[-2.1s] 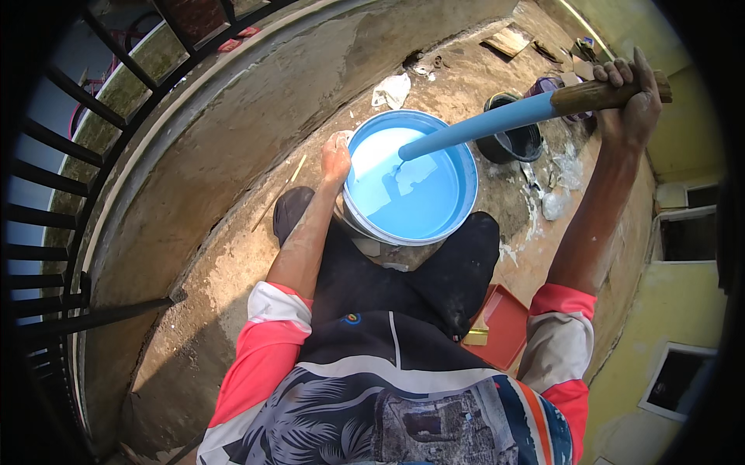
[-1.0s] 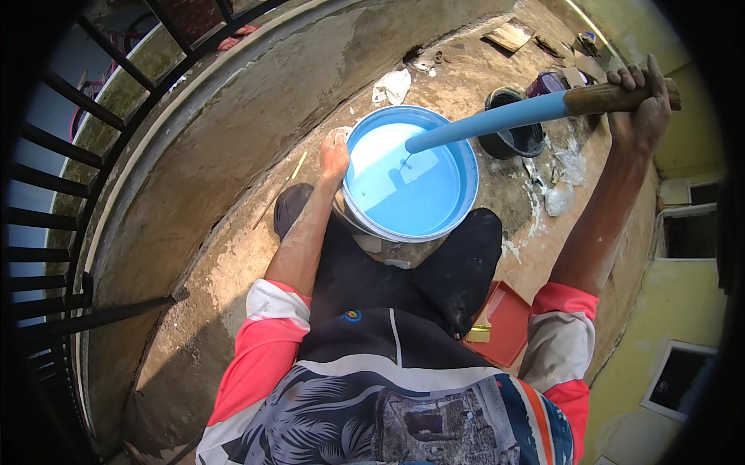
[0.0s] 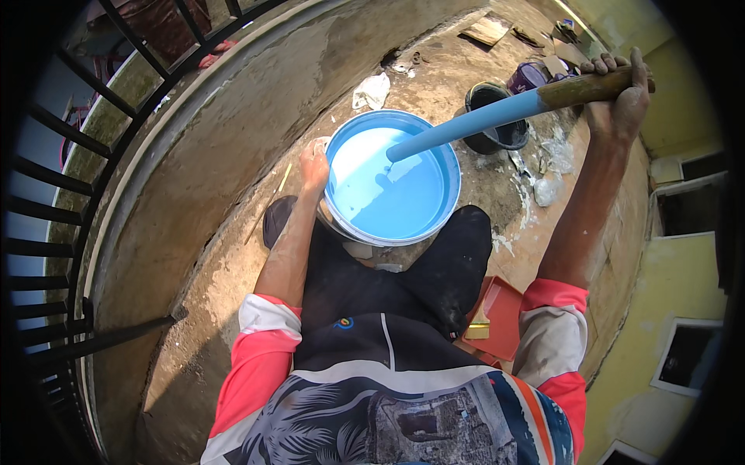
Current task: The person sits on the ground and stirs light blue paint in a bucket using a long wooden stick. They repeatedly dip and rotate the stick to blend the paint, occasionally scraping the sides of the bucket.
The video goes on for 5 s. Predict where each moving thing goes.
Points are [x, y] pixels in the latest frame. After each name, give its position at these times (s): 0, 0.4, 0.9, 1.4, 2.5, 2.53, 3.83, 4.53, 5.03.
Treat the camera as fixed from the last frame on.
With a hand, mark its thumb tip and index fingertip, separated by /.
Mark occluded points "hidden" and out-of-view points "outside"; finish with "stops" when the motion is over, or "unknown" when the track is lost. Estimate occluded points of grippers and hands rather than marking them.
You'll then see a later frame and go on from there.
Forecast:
long wooden stick coated in blue paint: [501, 113] [502, 112] [513, 111] [516, 116] [474, 157] [469, 158] [518, 139] [518, 138] [489, 144]
right hand: [631, 53]/[616, 58] [638, 59]/[624, 65] [651, 72]/[639, 80] [653, 85]/[641, 93] [580, 129]/[568, 134] [569, 130]/[558, 135] [656, 153]/[640, 157] [656, 149]/[640, 154] [626, 114]/[606, 119]

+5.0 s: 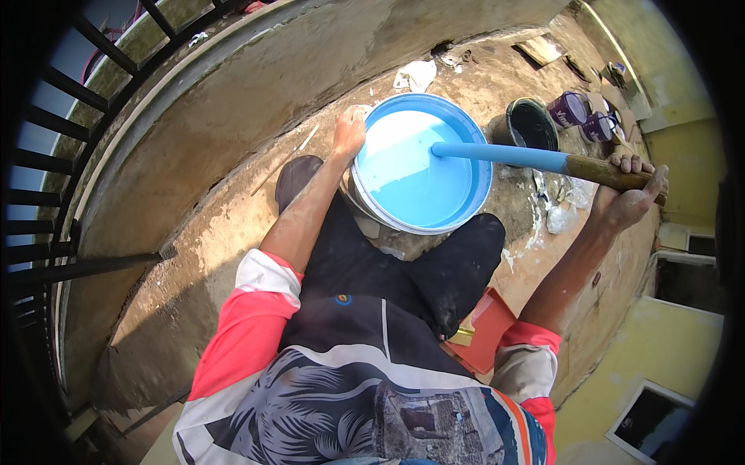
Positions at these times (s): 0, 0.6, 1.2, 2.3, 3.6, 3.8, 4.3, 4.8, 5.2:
long wooden stick coated in blue paint: [530, 158] [456, 160] [505, 146] [521, 133] [501, 144] [476, 142] [466, 185] [485, 143] [451, 167]
right hand: [663, 173]/[644, 171] [477, 128]/[481, 139] [624, 153]/[613, 161] [635, 110]/[626, 120] [625, 161]/[611, 169] [547, 136]/[545, 147] [540, 136]/[535, 153] [588, 137]/[582, 150] [475, 147]/[479, 155]

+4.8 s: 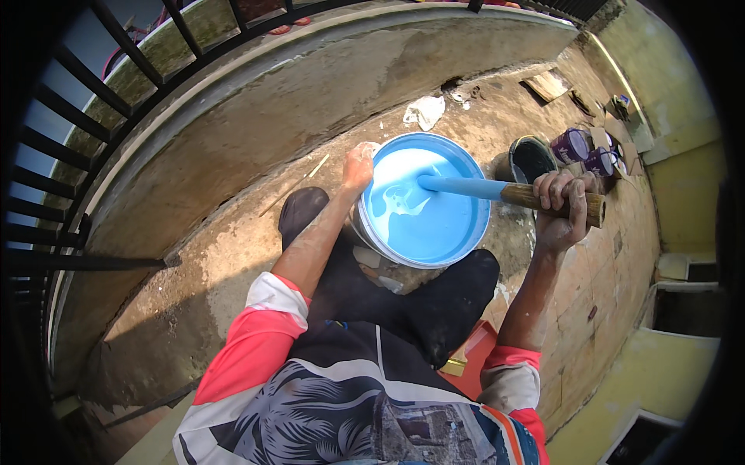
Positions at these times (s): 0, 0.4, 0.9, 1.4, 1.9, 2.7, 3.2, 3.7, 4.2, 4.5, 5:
long wooden stick coated in blue paint: [483, 188] [453, 206] [484, 213] [460, 169] [445, 199] [469, 187] [472, 217] [533, 193] [494, 176] [447, 185] [488, 207]
right hand: [580, 184]/[573, 196] [477, 188]/[480, 196] [601, 164]/[591, 181] [524, 145]/[526, 155] [460, 153]/[467, 161] [476, 154]/[481, 165] [555, 185]/[548, 199] [670, 214]/[656, 229] [583, 160]/[572, 172] [468, 158]/[474, 168] [576, 145]/[571, 156]

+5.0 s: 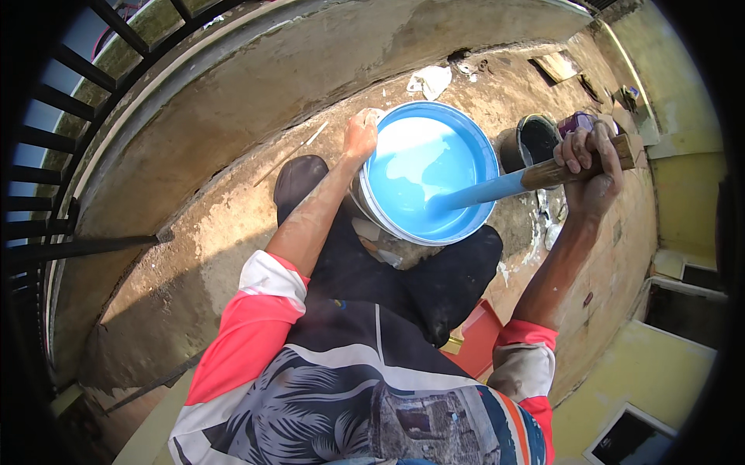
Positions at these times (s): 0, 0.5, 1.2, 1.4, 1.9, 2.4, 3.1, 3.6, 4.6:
long wooden stick coated in blue paint: [503, 186] [483, 151] [488, 188] [512, 169] [465, 158] [504, 188] [473, 171] [470, 158] [471, 176]
right hand: [601, 132]/[595, 142] [521, 131]/[532, 142] [593, 168]/[583, 184] [642, 181]/[629, 194] [494, 138]/[500, 146] [609, 141]/[605, 150] [469, 146]/[479, 153] [566, 131]/[571, 149] [561, 135]/[561, 140]

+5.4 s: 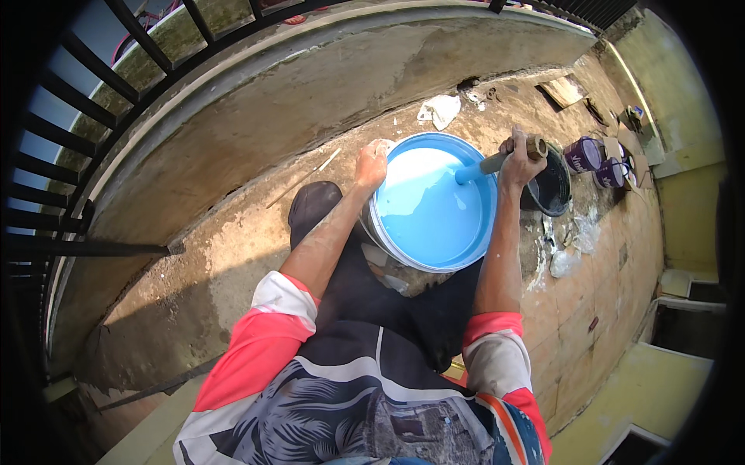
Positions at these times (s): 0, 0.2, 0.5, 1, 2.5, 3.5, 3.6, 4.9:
long wooden stick coated in blue paint: [485, 167] [457, 153] [429, 169] [476, 184] [576, 208] [477, 205] [475, 205] [568, 205]
right hand: [517, 128]/[520, 140] [465, 124]/[467, 131] [437, 138]/[443, 142] [489, 155]/[493, 167] [702, 217]/[696, 222] [498, 170]/[502, 181] [496, 171]/[499, 182] [692, 220]/[687, 227]

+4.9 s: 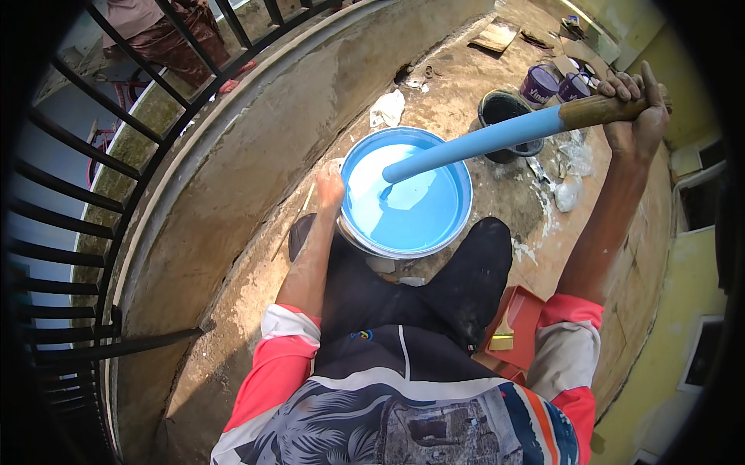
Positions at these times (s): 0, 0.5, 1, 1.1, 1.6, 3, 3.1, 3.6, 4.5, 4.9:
long wooden stick coated in blue paint: [512, 133] [513, 128] [516, 126] [517, 126] [516, 126] [438, 142] [424, 147] [426, 181] [414, 152] [433, 166]
right hand: [641, 71]/[641, 82] [642, 65]/[636, 62] [643, 60]/[640, 61] [644, 62]/[641, 62] [646, 63]/[644, 70] [449, 95]/[457, 107] [429, 110]/[437, 122] [406, 145]/[417, 151] [401, 134]/[411, 144] [422, 139]/[431, 146]

